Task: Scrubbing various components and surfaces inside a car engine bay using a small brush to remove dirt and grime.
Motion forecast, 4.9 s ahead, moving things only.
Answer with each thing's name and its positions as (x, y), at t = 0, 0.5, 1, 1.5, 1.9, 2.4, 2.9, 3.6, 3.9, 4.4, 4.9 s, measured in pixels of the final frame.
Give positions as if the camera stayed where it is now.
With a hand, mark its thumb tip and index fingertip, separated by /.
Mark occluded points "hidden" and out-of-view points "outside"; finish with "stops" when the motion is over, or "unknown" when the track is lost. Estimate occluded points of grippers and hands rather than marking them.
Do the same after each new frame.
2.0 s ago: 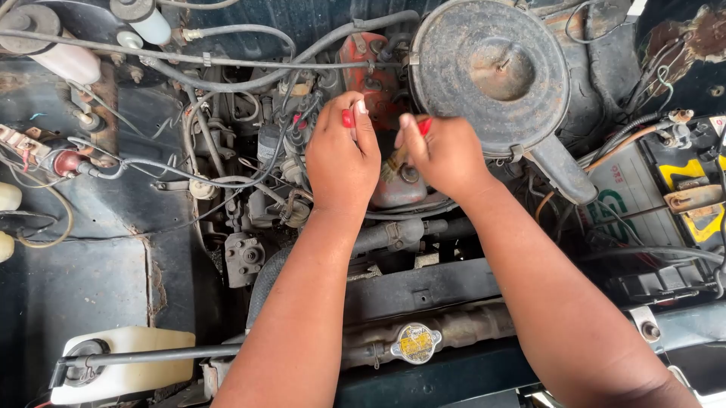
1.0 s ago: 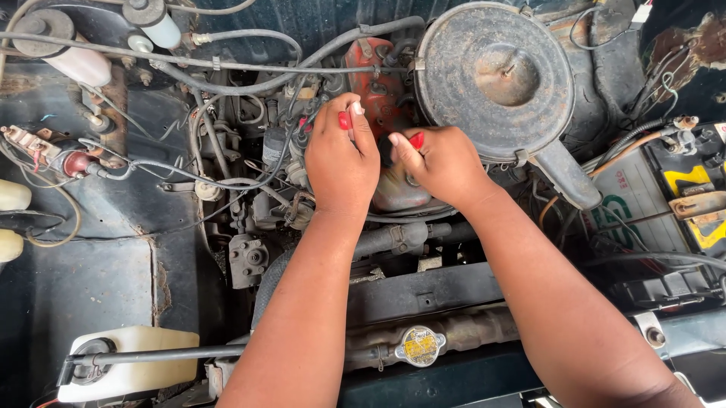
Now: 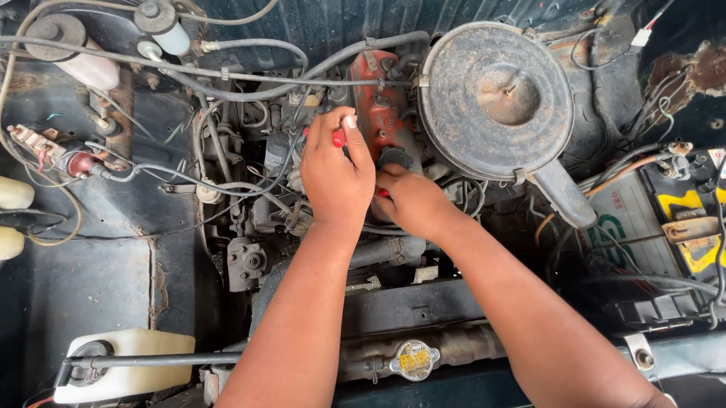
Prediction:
round wooden brush with red tip: (383, 193) (388, 177) (369, 179) (353, 180) (363, 171) (376, 175) (372, 175) (372, 176) (366, 175) (365, 172) (360, 178)
flat red-handled paintbrush: (338, 137) (336, 139) (315, 140) (291, 131) (295, 132) (298, 134) (303, 135) (240, 158) (254, 148) (274, 148) (275, 145)
left hand: (346, 122)/(352, 114) (344, 121)/(352, 116) (321, 122)/(334, 114) (285, 114)/(302, 104) (292, 116)/(310, 108) (294, 117)/(313, 110) (306, 120)/(323, 116) (237, 143)/(259, 138) (255, 133)/(275, 132) (279, 133)/(289, 131) (280, 134)/(289, 129)
right hand: (375, 198)/(371, 183) (379, 178)/(374, 170) (354, 191)/(357, 188) (346, 191)/(360, 192) (350, 173)/(362, 172) (363, 175)/(374, 187) (360, 177)/(369, 185) (356, 173)/(370, 197) (351, 172)/(365, 192) (348, 167)/(360, 184) (345, 167)/(368, 198)

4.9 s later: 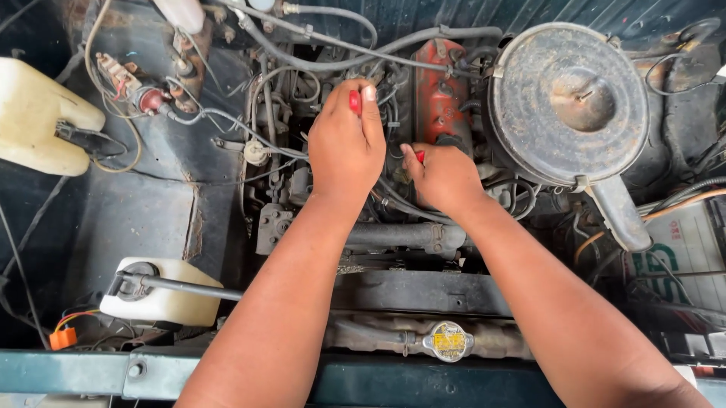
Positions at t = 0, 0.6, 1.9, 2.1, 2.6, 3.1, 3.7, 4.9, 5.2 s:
round wooden brush with red tip: (417, 158) (411, 156) (395, 178) (389, 177) (372, 202) (369, 200) (371, 199) hidden hidden
flat red-handled paintbrush: (355, 102) (335, 94) (332, 95) (328, 94) (329, 94) (335, 96) stops
left hand: (365, 90)/(370, 90) (343, 83)/(347, 84) (339, 84)/(348, 88) (336, 83)/(347, 88) (335, 79)/(342, 81) (340, 82)/(350, 84) stops
right hand: (405, 144)/(420, 179) (428, 135)/(404, 162) (377, 175)/(387, 189) (371, 179)/(387, 187) (363, 199)/(374, 207) (365, 195)/(387, 213) stops

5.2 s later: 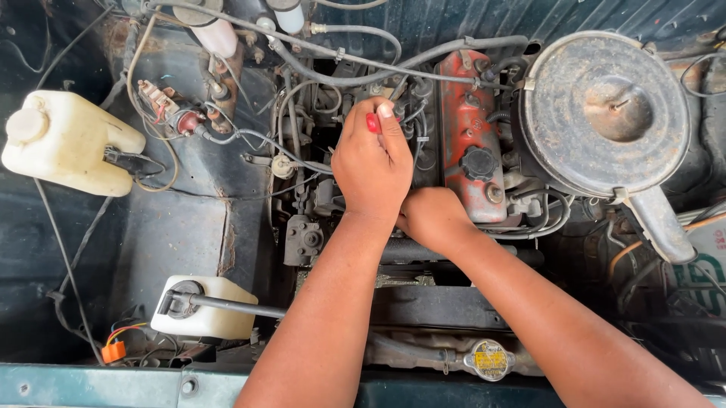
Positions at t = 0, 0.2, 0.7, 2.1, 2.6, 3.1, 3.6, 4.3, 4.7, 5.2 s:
round wooden brush with red tip: hidden (401, 217) (403, 217) (460, 161) (454, 138) (446, 164) (457, 179) (440, 170) (431, 175) (430, 179)
flat red-handled paintbrush: (373, 122) (372, 123) (378, 123) (381, 132) (384, 132) (386, 132) (388, 129) (378, 118) stops
left hand: (382, 109)/(391, 110) (381, 109)/(388, 109) (385, 115)/(393, 112) (394, 130)/(386, 143) (394, 133)/(380, 141) (394, 133)/(382, 138) (402, 130)/(392, 144) (387, 113)/(389, 127) stops
right hand: (395, 208)/(418, 227) (398, 216)/(422, 228) (396, 220)/(420, 228) (488, 136)/(471, 149) (472, 143)/(457, 136) (464, 148)/(450, 158) (474, 146)/(461, 170) (435, 167)/(436, 174) (424, 177)/(422, 175) (423, 180)/(421, 178)

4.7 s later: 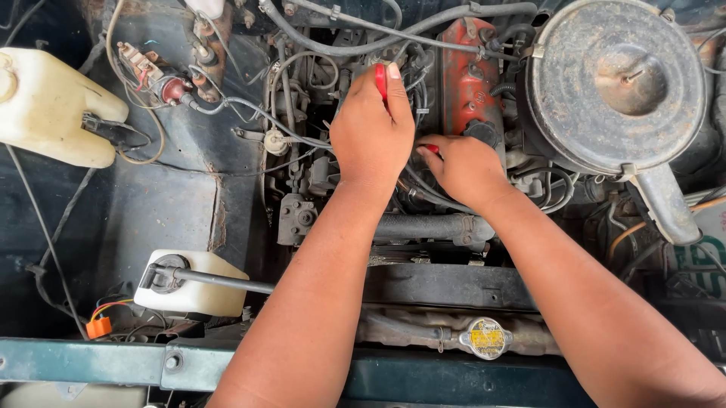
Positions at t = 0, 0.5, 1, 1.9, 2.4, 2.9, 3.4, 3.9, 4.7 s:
round wooden brush with red tip: (430, 148) (428, 153) (451, 140) (452, 147) (450, 149) (454, 154) (407, 181) (403, 195) (448, 169)
flat red-handled paintbrush: (381, 80) (377, 80) (370, 77) (374, 78) (374, 78) (369, 78) (347, 78) (361, 78) (372, 77)
left hand: (388, 72)/(391, 98) (385, 70)/(389, 94) (378, 67)/(384, 91) (383, 69)/(384, 94) (383, 70)/(383, 96) (378, 68)/(380, 95) (354, 63)/(364, 60) (366, 65)/(375, 66) (381, 69)/(381, 76)
right hand: (423, 150)/(421, 148) (422, 153)/(420, 153) (455, 133)/(458, 132) (449, 136)/(449, 152) (446, 134)/(448, 155) (447, 130)/(464, 158) (393, 186)/(393, 187) (397, 199)/(414, 201) (453, 141)/(446, 164)

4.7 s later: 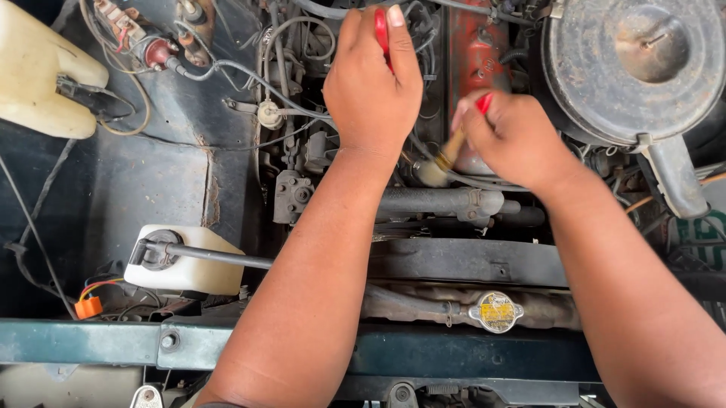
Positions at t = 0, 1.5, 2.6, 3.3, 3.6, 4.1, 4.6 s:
round wooden brush with red tip: (457, 139) (497, 105) (568, 78) (564, 80) (651, 38) (640, 48) outside
flat red-handled paintbrush: (381, 31) (432, 66) (472, 55) (505, 72) (519, 78) (556, 116) (548, 122)
left hand: (393, 19)/(391, 31) (455, 60)/(454, 68) (497, 43)/(497, 59) (526, 57)/(511, 65) (537, 65)/(523, 68) (578, 104)/(582, 88) (537, 169)/(583, 140)
right hand: (464, 110)/(455, 135) (525, 88)/(500, 100) (607, 61)/(568, 76) (576, 64)/(550, 87) (703, 38)/(656, 38) (693, 39)/(637, 49) outside

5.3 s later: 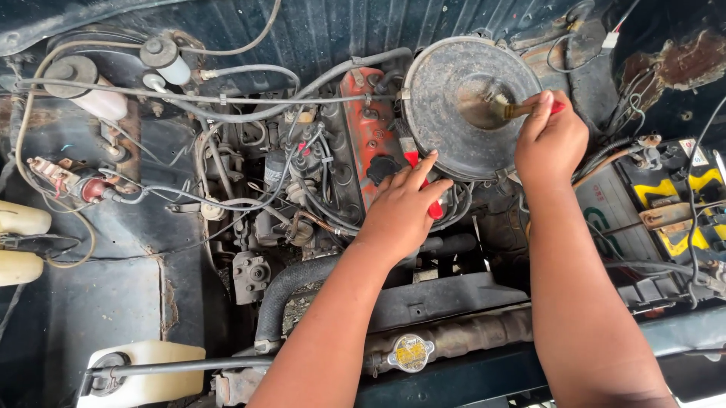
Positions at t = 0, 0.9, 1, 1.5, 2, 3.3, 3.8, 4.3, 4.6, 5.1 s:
round wooden brush with red tip: (522, 110) (504, 115) (484, 117) (425, 163) (412, 170) (411, 172) (402, 177) (417, 162) (409, 169) (412, 171)
flat red-handled paintbrush: (421, 176) (424, 178) (412, 171) (380, 162) (355, 157) (338, 147) (360, 151) (356, 150) (353, 150) (350, 149)
left hand: (426, 213)/(447, 186) (438, 187)/(447, 162) (428, 174)/(431, 149) (392, 159)/(391, 144) (365, 148)/(373, 140) (346, 141)/(347, 133) (365, 144)/(369, 130) (366, 145)/(369, 136) (364, 144)/(365, 139) (359, 143)/(362, 138)
right hand: (551, 95)/(528, 109) (540, 104)/(504, 116) (517, 117)/(479, 118) (444, 143)/(423, 155) (402, 157)/(421, 168) (408, 150)/(419, 167) (400, 156)/(400, 166) (417, 141)/(416, 150) (406, 148)/(411, 152) (408, 154)/(413, 158)

